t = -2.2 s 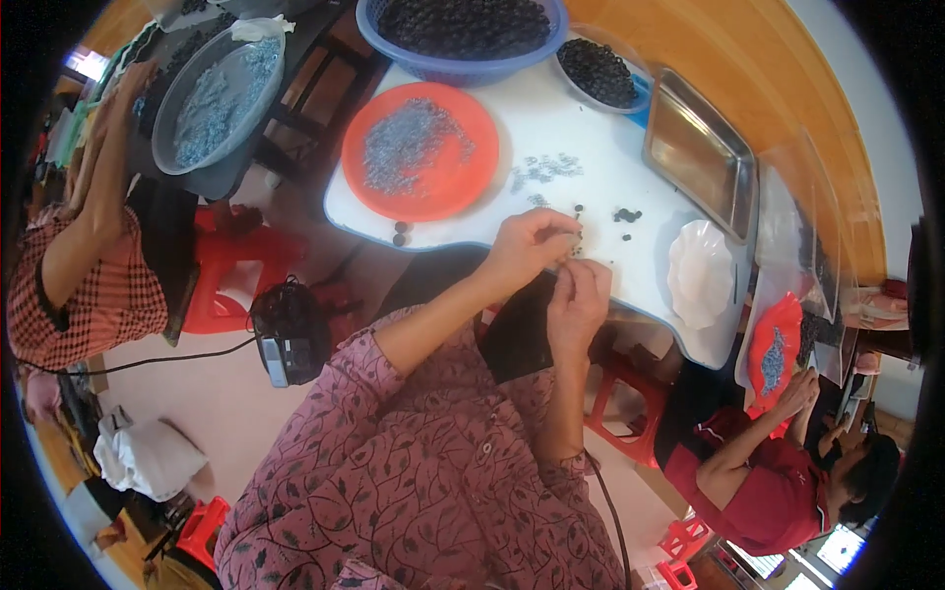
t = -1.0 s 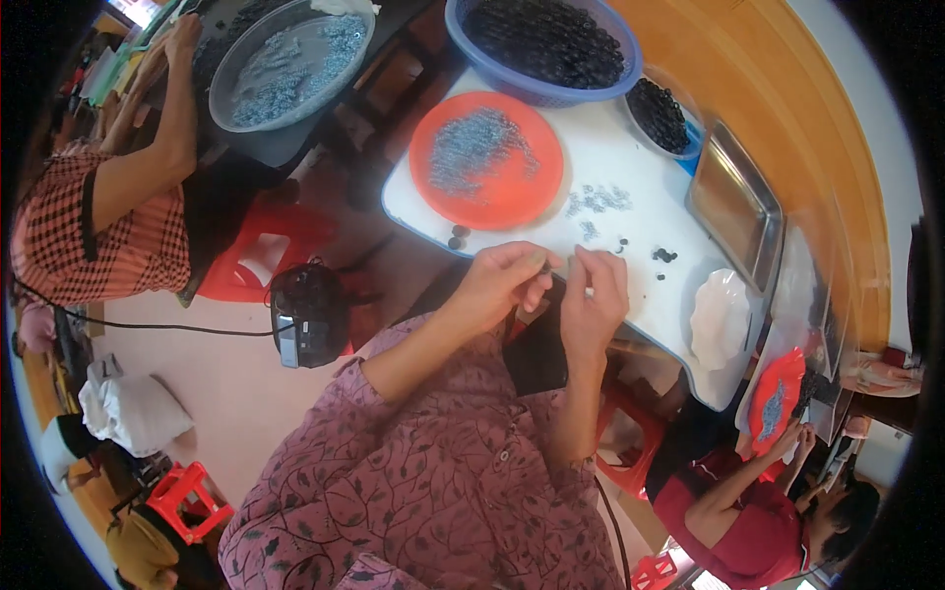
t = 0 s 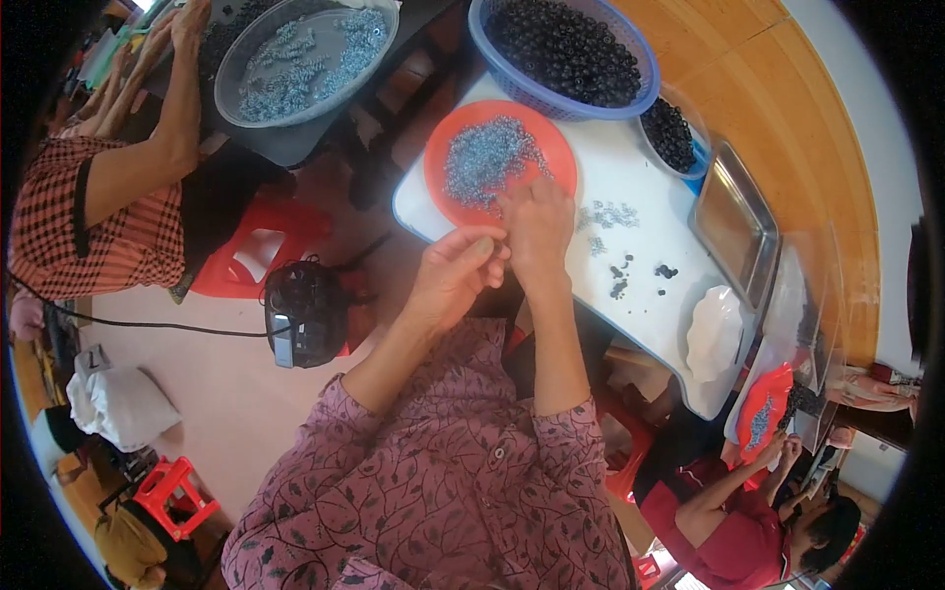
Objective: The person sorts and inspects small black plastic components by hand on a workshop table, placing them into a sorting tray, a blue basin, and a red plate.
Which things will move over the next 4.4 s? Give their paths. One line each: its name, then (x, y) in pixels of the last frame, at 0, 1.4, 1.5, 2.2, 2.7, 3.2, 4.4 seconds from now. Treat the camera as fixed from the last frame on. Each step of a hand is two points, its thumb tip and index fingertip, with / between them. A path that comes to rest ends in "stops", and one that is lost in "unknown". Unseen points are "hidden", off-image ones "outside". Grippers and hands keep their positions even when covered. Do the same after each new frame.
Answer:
small black plastic component: hidden (582, 297) (586, 298) (588, 304) (587, 312) (590, 308) (605, 310)
left hand: (482, 240)/(499, 231) (569, 303)/(585, 282) (572, 303)/(587, 284) (576, 305)/(589, 287) (577, 314)/(591, 302) (576, 306)/(593, 297) (590, 307)/(604, 296)
right hand: (505, 202)/(513, 197) (607, 304)/(603, 291) (606, 306)/(603, 295) (593, 310)/(596, 302) (590, 317)/(595, 312) (612, 312)/(606, 307) (615, 307)/(628, 293)

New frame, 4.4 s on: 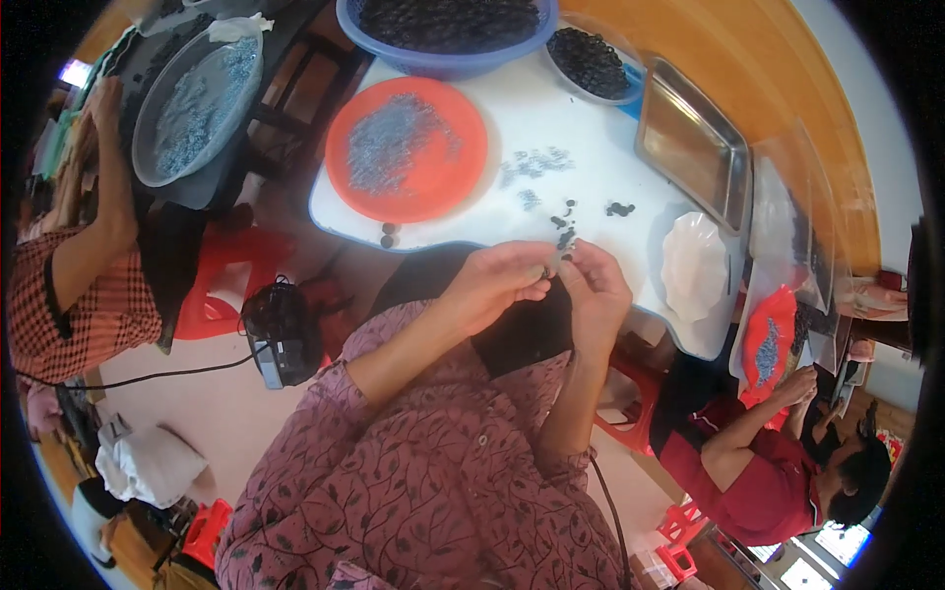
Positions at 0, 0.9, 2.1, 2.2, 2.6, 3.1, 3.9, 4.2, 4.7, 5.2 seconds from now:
right hand: (567, 261)/(579, 243) (560, 269)/(565, 252) (546, 284)/(558, 275) unknown

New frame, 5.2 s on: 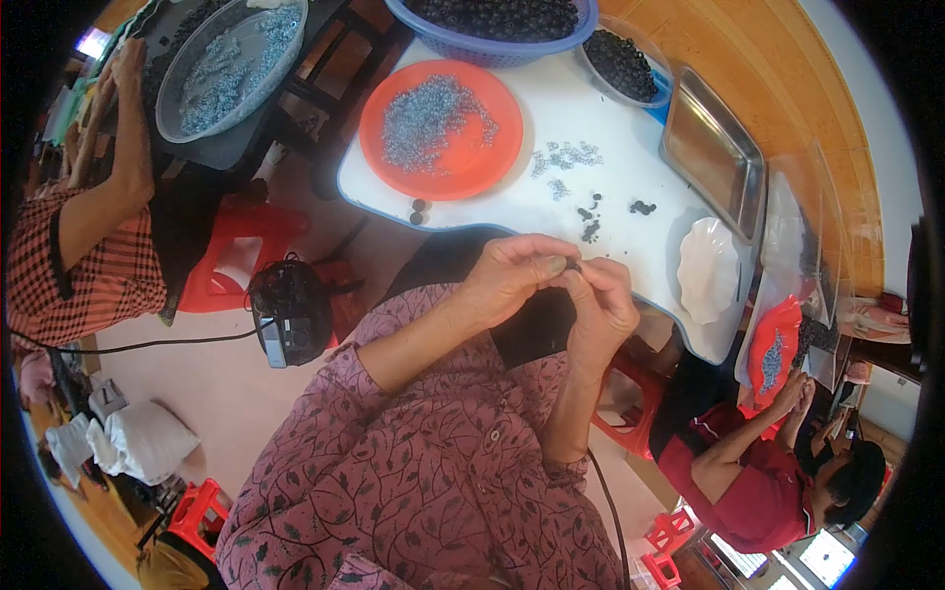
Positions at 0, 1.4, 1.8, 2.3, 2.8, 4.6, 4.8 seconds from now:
left hand: (556, 263)/(572, 251) (548, 254)/(562, 248) (554, 267)/(570, 254) (554, 263)/(568, 251) (556, 264)/(570, 254) (544, 230)/(560, 234) (549, 228)/(564, 227)

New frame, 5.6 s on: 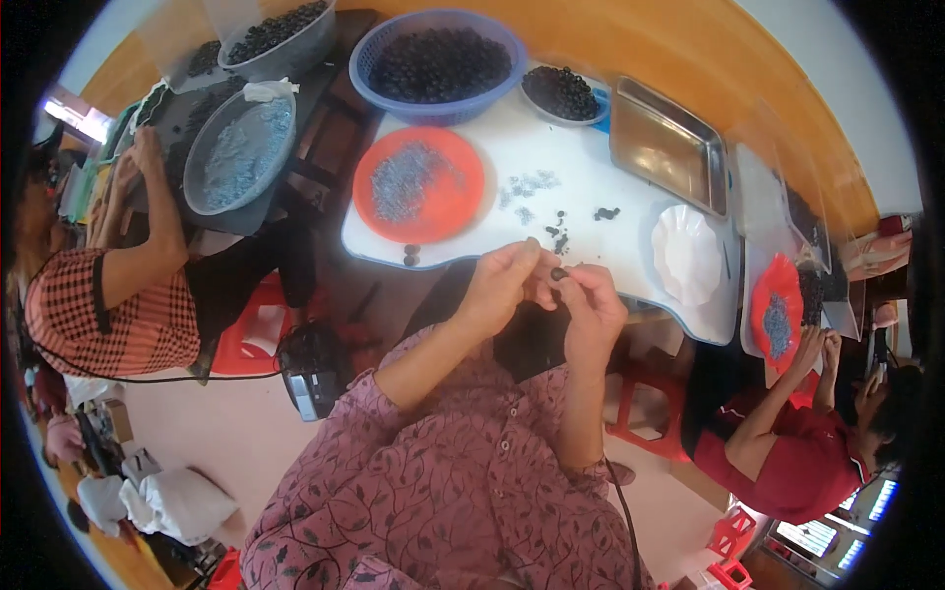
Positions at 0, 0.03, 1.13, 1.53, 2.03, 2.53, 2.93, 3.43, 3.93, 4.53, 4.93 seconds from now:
small clear bowl of black parts: (561, 93) (561, 93) (561, 93) (561, 93) (556, 102) (558, 131) stops
left hand: (547, 262)/(552, 261) (548, 262)/(553, 262) (514, 172)/(511, 165) (550, 179)/(556, 170) (540, 146)/(559, 132) (536, 182)/(554, 173) (541, 196)/(547, 193) (549, 204)/(552, 200) (581, 255)/(581, 253) (573, 220)/(586, 222) (576, 225)/(586, 228)
right hand: (563, 280)/(566, 273) (565, 280)/(567, 273) (593, 270)/(596, 266) (620, 249)/(627, 226) (594, 242)/(590, 207) (608, 246)/(608, 220) (604, 246)/(608, 227) (602, 244)/(606, 227) (586, 267)/(589, 257) (598, 262)/(598, 258) (594, 263)/(595, 258)

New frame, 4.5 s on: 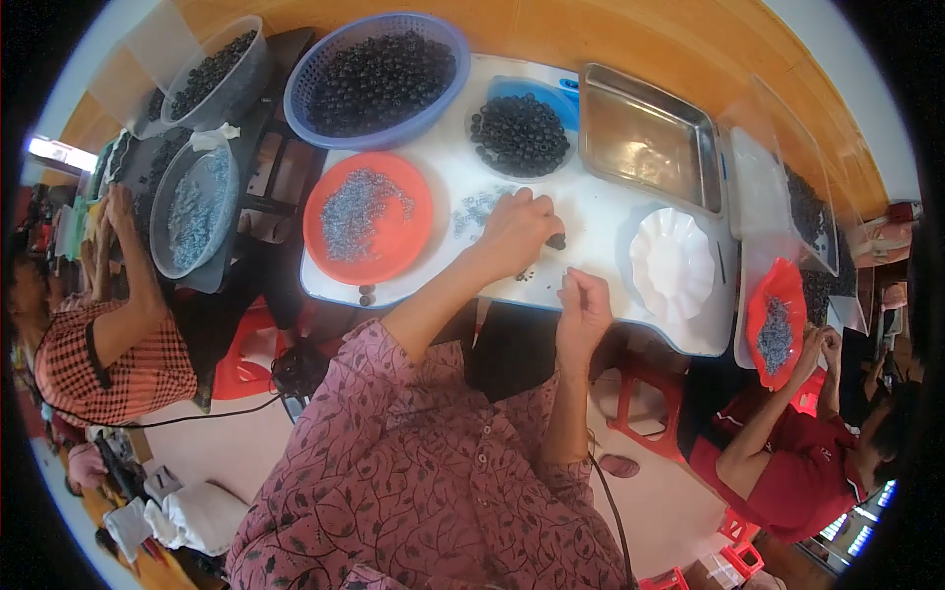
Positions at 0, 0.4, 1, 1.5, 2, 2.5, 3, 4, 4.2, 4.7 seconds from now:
small black plastic component: hidden (559, 246) (551, 257) (532, 280) (524, 298) (510, 314) (504, 302) (498, 286) (500, 288) (518, 309)
left hand: (541, 232)/(556, 233) (545, 238)/(557, 239) (546, 268)/(558, 245) (513, 281)/(533, 263) (510, 301)/(523, 283) (501, 316)/(515, 302) (492, 301)/(509, 289) (481, 286)/(497, 278) (482, 287)/(501, 277) (497, 307)/(517, 293)
right hand: (570, 278)/(571, 273) (566, 278)/(567, 273) (569, 283)/(571, 274) (558, 294)/(561, 283) (530, 308)/(534, 297) (514, 317)/(518, 310) (547, 278)/(550, 274) (525, 270)/(526, 255) (530, 282)/(529, 269) (525, 316)/(534, 303)

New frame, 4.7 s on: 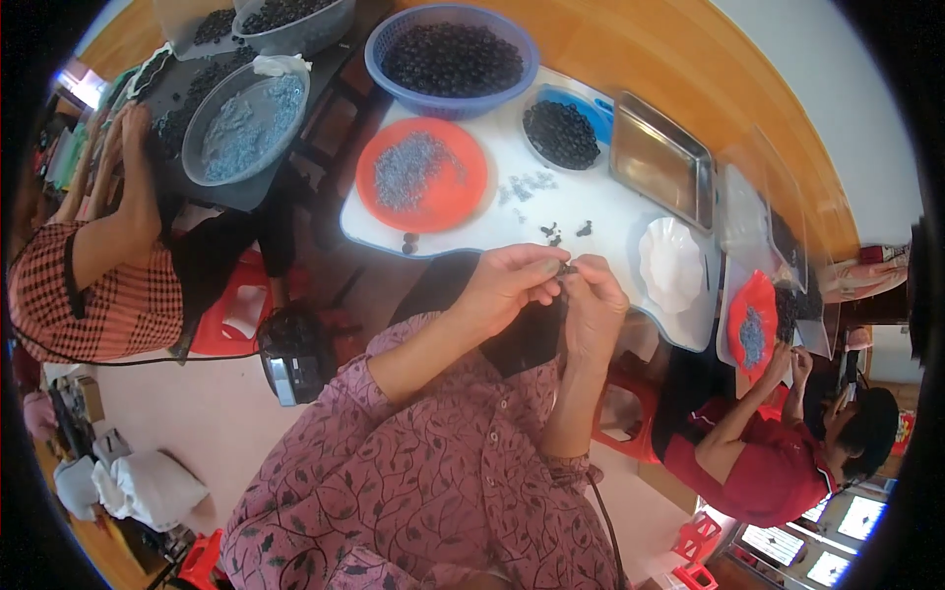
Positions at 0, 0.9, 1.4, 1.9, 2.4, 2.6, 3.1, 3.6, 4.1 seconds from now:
small black plastic component: (563, 268) (566, 286) (554, 284) (542, 281) (533, 282) (528, 269) (524, 276) (516, 271) hidden
left hand: (549, 262)/(564, 255) (555, 284)/(565, 273) (537, 286)/(551, 277) (527, 280)/(547, 265) (516, 278)/(539, 267) (511, 263)/(536, 251) (504, 269)/(534, 258) (500, 260)/(524, 258) (495, 214)/(507, 216)
right hand: (566, 277)/(576, 266) (561, 295)/(571, 287) (554, 300)/(567, 279) (559, 301)/(565, 288) (553, 300)/(558, 290) (555, 300)/(557, 289) (545, 300)/(545, 289) (538, 296)/(539, 284) (537, 281)/(537, 271)

